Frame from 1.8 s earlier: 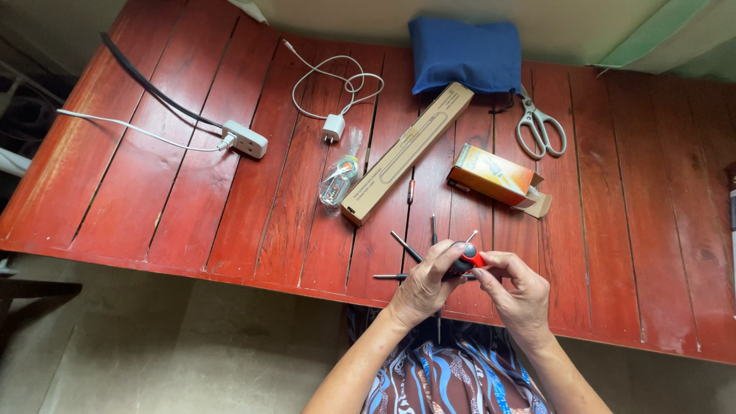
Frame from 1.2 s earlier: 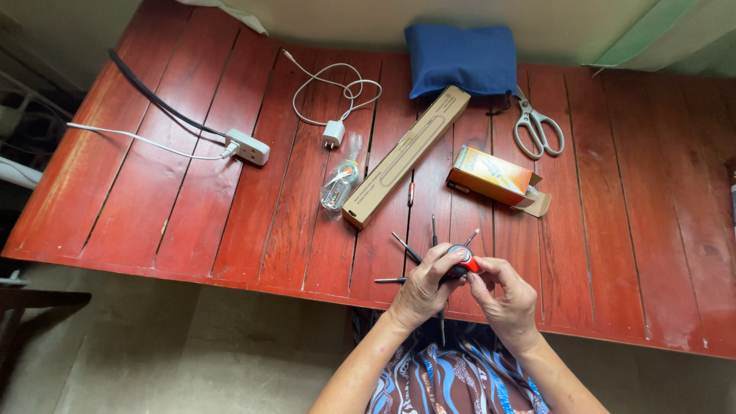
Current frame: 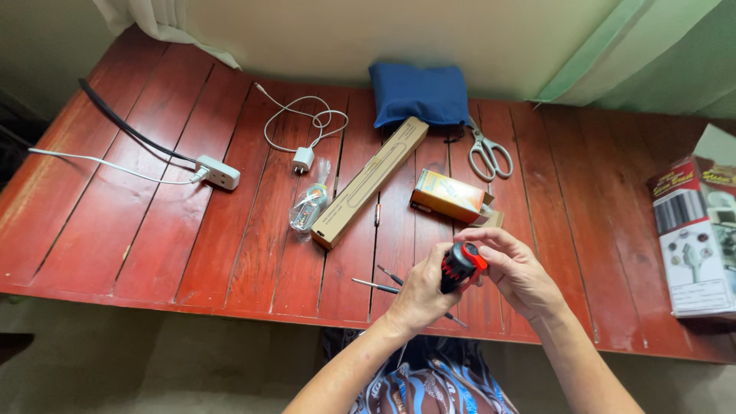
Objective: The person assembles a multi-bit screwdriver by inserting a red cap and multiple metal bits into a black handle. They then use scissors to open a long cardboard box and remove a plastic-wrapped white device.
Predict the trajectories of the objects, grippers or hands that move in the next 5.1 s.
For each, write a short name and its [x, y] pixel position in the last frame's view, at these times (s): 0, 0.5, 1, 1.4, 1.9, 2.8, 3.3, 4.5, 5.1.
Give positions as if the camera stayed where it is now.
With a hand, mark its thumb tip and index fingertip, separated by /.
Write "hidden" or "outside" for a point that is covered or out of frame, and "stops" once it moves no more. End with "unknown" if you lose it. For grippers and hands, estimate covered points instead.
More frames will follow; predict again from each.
black multi-bit screwdriver: [452, 275] [469, 269] [467, 270] [469, 272] [464, 274] [462, 277] [454, 275] [437, 267] [443, 252]
red screwdriver cap with clip: [474, 255] [491, 249] [493, 253] [495, 257] [519, 267] [492, 264] [480, 259] [441, 238] [454, 226]
left hand: [464, 285]/[457, 249] [477, 281]/[470, 242] [472, 288]/[472, 244] [476, 285]/[477, 246] [474, 282]/[471, 254] [485, 305]/[468, 261] [476, 286]/[466, 250] [436, 268]/[456, 246] [453, 246]/[439, 213]
right hand: [484, 249]/[468, 240] [504, 256]/[494, 238] [497, 274]/[497, 243] [494, 284]/[502, 253] [509, 295]/[532, 262] [490, 294]/[496, 261] [480, 285]/[483, 256] [444, 269]/[433, 219] [446, 252]/[436, 221]

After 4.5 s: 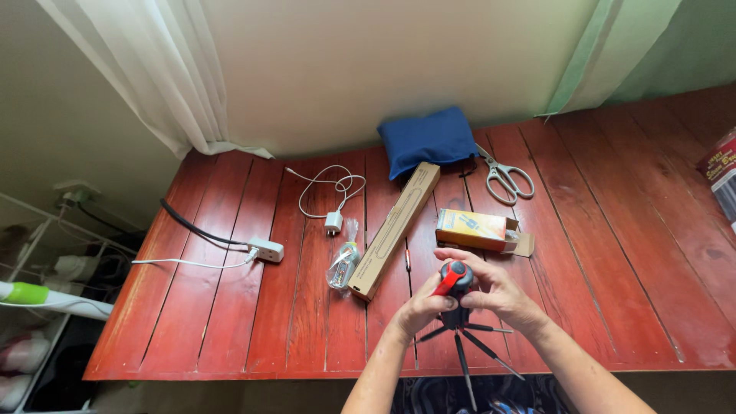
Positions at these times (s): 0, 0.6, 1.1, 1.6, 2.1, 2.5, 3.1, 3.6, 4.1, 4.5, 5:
black multi-bit screwdriver: [455, 301] [460, 286] [465, 285] [470, 286] [476, 286] [476, 288] [477, 294] [477, 296] [478, 301] stops
red screwdriver cap with clip: [454, 273] [457, 261] [456, 255] [463, 255] [458, 261] [454, 272] [459, 271] [463, 271] [460, 270] [465, 269] [465, 275]
left hand: [452, 303]/[473, 278] [460, 280]/[439, 251] [450, 268]/[450, 243] [456, 268]/[458, 244] [452, 274]/[452, 248] [449, 287]/[445, 267] [455, 285]/[450, 267] [453, 282]/[455, 265] [454, 282]/[451, 267] [459, 280]/[455, 266] [450, 286]/[459, 271]
right hand: [460, 304]/[445, 255] [460, 286]/[449, 257] [462, 287]/[452, 261] [465, 285]/[457, 258] [469, 294]/[462, 257] [478, 285]/[469, 253] [468, 306]/[467, 265] [470, 310]/[469, 268] [473, 304]/[466, 269] [476, 298]/[466, 262] [485, 291]/[468, 260]

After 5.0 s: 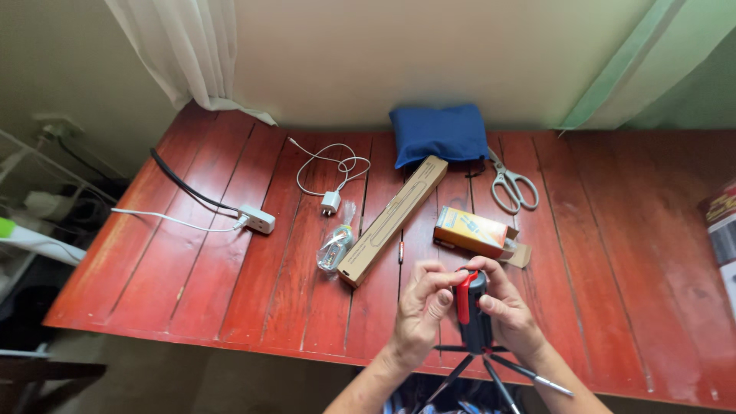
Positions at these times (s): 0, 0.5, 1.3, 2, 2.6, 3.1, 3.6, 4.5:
black multi-bit screwdriver: [474, 315] [469, 322] [469, 315] [473, 296] [490, 302] [486, 298] [496, 308] [482, 275]
red screwdriver cap with clip: [468, 283] [476, 275] [470, 280] [497, 303] hidden hidden hidden [490, 262]
left hand: [450, 293]/[462, 278] [465, 296]/[462, 263] [458, 299]/[471, 274] [494, 324]/[487, 283] [513, 330]/[508, 294] [526, 343]/[537, 327] [510, 353]/[516, 325] [473, 290]/[450, 264]
right hand: [485, 300]/[470, 265] [499, 286]/[481, 256] [487, 300]/[473, 230] [512, 308]/[494, 272] [525, 307]/[508, 281] [562, 326]/[523, 285] [516, 295]/[484, 297] [471, 269]/[479, 261]

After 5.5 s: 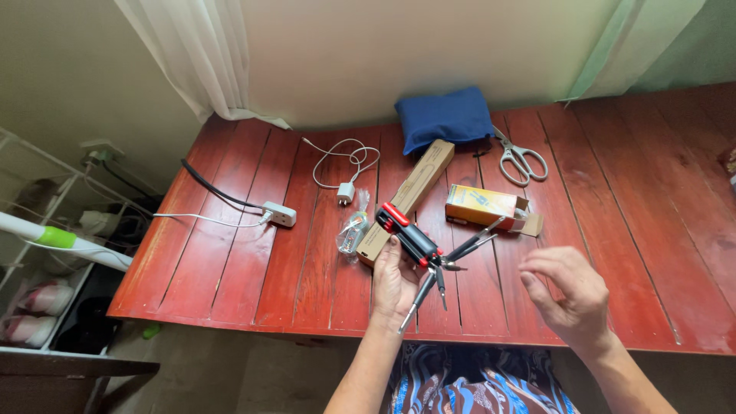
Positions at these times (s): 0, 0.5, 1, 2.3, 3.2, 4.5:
black multi-bit screwdriver: [414, 239] [436, 250] [443, 252] [450, 264] [460, 269] [456, 265]
red screwdriver cap with clip: [391, 213] [421, 222] [423, 217] [433, 242] [441, 232] [420, 253]
left hand: [393, 237]/[409, 228] [415, 246]/[447, 245] [421, 248]/[443, 246] [430, 260]/[454, 258] [442, 260]/[455, 255] [464, 269]/[458, 258]
right hand: [522, 272]/[525, 264] [475, 286]/[490, 268] [473, 287]/[476, 271] [492, 273]/[482, 265] [499, 282]/[487, 251] [510, 267]/[492, 249]

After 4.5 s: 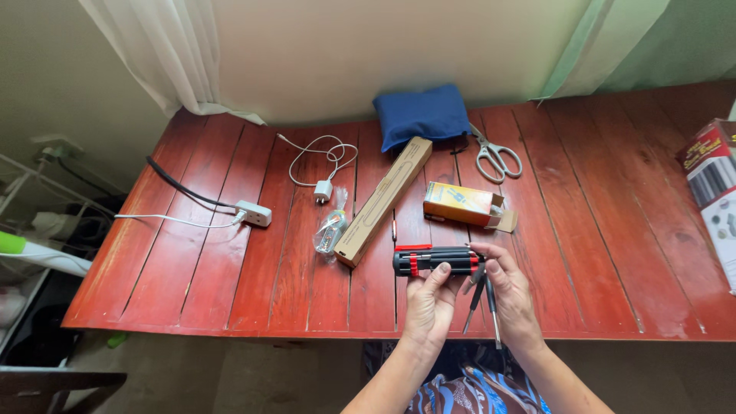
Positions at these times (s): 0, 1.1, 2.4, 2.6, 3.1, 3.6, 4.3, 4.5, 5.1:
black multi-bit screwdriver: [438, 261] [464, 246] [517, 241] [519, 246] [505, 251] [499, 258] [509, 286] [508, 291] [491, 290]
red screwdriver cap with clip: [403, 250] [467, 218] [541, 208] [545, 214] [531, 219] [508, 221] [530, 268] [522, 287] [502, 292]
left hand: [446, 265]/[440, 254] [468, 246]/[459, 216] [423, 277]/[423, 274] [429, 263]/[428, 260] [505, 280]/[484, 252] [489, 287]/[493, 256] [503, 321]/[491, 254] [510, 316]/[503, 253] [501, 302]/[484, 265]
right hand: [490, 262]/[473, 245] [490, 243]/[487, 234] [563, 227]/[532, 200] [570, 230]/[535, 201] [556, 234]/[524, 204] [533, 233]/[513, 213] [551, 275]/[513, 245] [545, 292]/[506, 258] [513, 300]/[489, 269]

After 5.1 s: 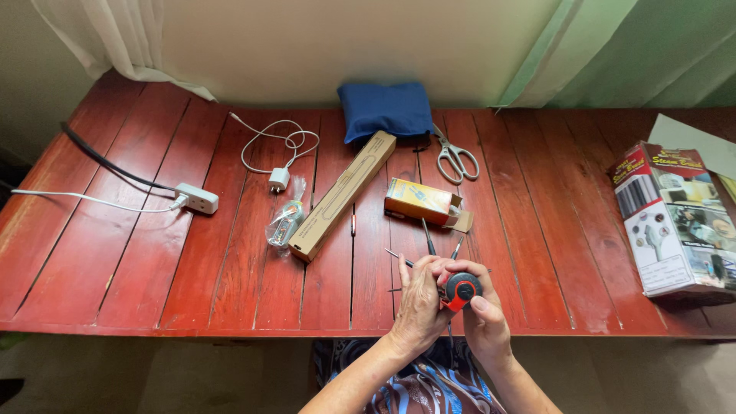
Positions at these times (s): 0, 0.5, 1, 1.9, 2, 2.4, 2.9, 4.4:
red screwdriver cap with clip: [463, 292] [456, 283] [455, 281] [480, 289] [480, 289] [482, 285] [480, 277] [497, 283]
left hand: [460, 301]/[447, 265] [453, 301]/[438, 266] [450, 304]/[438, 267] [438, 266]/[433, 249] [440, 270]/[435, 251] [440, 270]/[436, 251] [449, 285]/[438, 257] [466, 296]/[454, 265]
right hand: [477, 300]/[454, 269] [469, 290]/[444, 262] [469, 284]/[445, 260] [483, 294]/[480, 248] [482, 294]/[481, 247] [484, 287]/[477, 242] [487, 283]/[471, 244] [468, 296]/[487, 257]

